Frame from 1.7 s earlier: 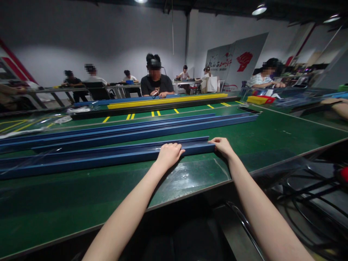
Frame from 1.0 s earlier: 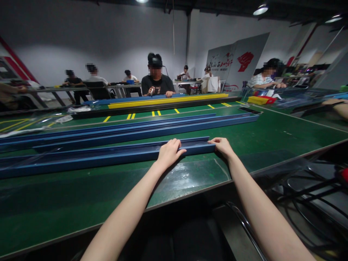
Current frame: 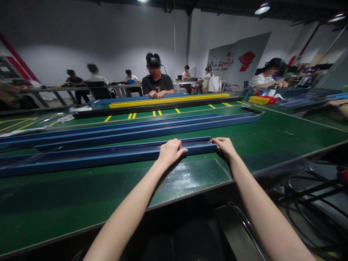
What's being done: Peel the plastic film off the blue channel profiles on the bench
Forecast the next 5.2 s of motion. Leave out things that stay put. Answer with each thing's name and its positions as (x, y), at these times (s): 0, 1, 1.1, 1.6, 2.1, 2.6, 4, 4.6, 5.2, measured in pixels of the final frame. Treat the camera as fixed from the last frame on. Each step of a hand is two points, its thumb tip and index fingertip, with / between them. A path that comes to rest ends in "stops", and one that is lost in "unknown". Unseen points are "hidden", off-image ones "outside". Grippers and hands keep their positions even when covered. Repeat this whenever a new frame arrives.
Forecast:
long blue channel profile: (102, 155) (102, 155) (102, 155) (102, 155) (101, 156) (101, 156) (99, 156) (86, 156) (83, 157)
left hand: (187, 150)/(180, 150) (186, 150)/(180, 150) (187, 150)/(180, 150) (187, 151)/(180, 149) (187, 150)/(180, 150) (187, 150)/(180, 150) (186, 150)/(178, 150) (176, 153)/(169, 152) (175, 154)/(168, 152)
right hand: (212, 140)/(210, 142) (212, 140)/(210, 142) (213, 140)/(210, 142) (213, 140)/(210, 142) (213, 140)/(210, 142) (214, 139)/(211, 141) (214, 136)/(211, 141) (202, 139)/(205, 145) (200, 140)/(202, 145)

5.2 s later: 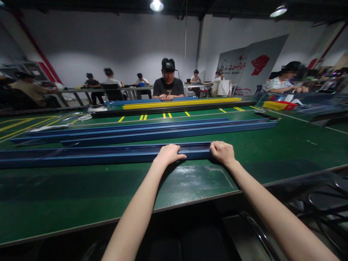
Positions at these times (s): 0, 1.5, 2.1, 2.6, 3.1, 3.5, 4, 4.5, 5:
long blue channel profile: (102, 154) (106, 155) (104, 154) (103, 153) (103, 153) (105, 154) (112, 154) stops
right hand: (211, 144)/(213, 150) (221, 143)/(222, 148) (206, 143)/(210, 148) (200, 139)/(202, 145) (203, 140)/(204, 146) (205, 140)/(205, 146) (213, 139)/(213, 144) stops

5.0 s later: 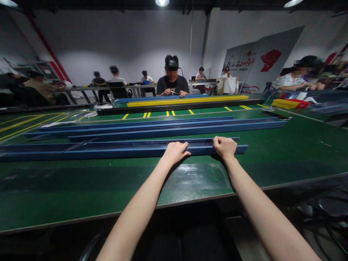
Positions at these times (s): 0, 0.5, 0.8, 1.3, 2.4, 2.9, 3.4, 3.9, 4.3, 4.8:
long blue channel profile: (115, 150) (115, 150) (115, 150) (116, 150) (128, 150) (128, 150) (139, 149) stops
right hand: (216, 137)/(216, 143) (216, 137)/(216, 143) (206, 139)/(208, 145) (199, 139)/(201, 146) (212, 137)/(214, 145) (197, 140)/(200, 146) (215, 137)/(215, 142) (207, 139)/(209, 146) (204, 138)/(203, 146) (204, 138)/(205, 144)

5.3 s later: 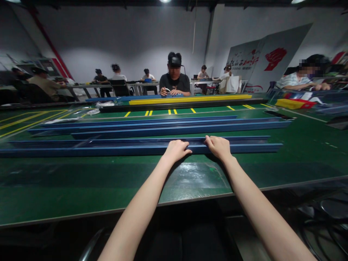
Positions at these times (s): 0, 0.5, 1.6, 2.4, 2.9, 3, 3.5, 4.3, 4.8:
long blue channel profile: (142, 148) (142, 148) (142, 148) (144, 148) (153, 147) (154, 148) (156, 147) (161, 147) (165, 147)
right hand: (206, 137)/(207, 144) (206, 138)/(207, 145) (198, 143)/(201, 147) (201, 139)/(203, 145) (219, 136)/(219, 140) (221, 136)/(221, 140) (208, 137)/(210, 144) (211, 137)/(211, 143) (216, 136)/(216, 142)

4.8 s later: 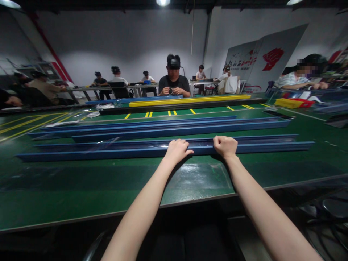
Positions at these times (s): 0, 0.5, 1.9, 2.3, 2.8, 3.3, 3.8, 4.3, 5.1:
right hand: (217, 137)/(217, 143) (217, 137)/(217, 144) (216, 136)/(216, 143) (216, 136)/(216, 142) (216, 136)/(216, 142) (216, 136)/(216, 143) (216, 137)/(216, 144) (203, 140)/(206, 147) (201, 139)/(202, 144)

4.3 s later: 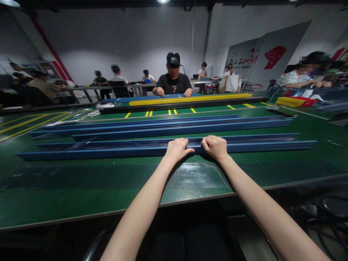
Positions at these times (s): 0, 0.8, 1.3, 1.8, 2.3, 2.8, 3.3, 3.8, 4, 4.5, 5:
long blue channel profile: (166, 148) (168, 148) (177, 147) (182, 147) (182, 147) (185, 148) stops
right hand: (203, 139)/(206, 146) (201, 138)/(203, 143) (215, 136)/(216, 142) (215, 136)/(217, 144) (205, 138)/(207, 145) stops

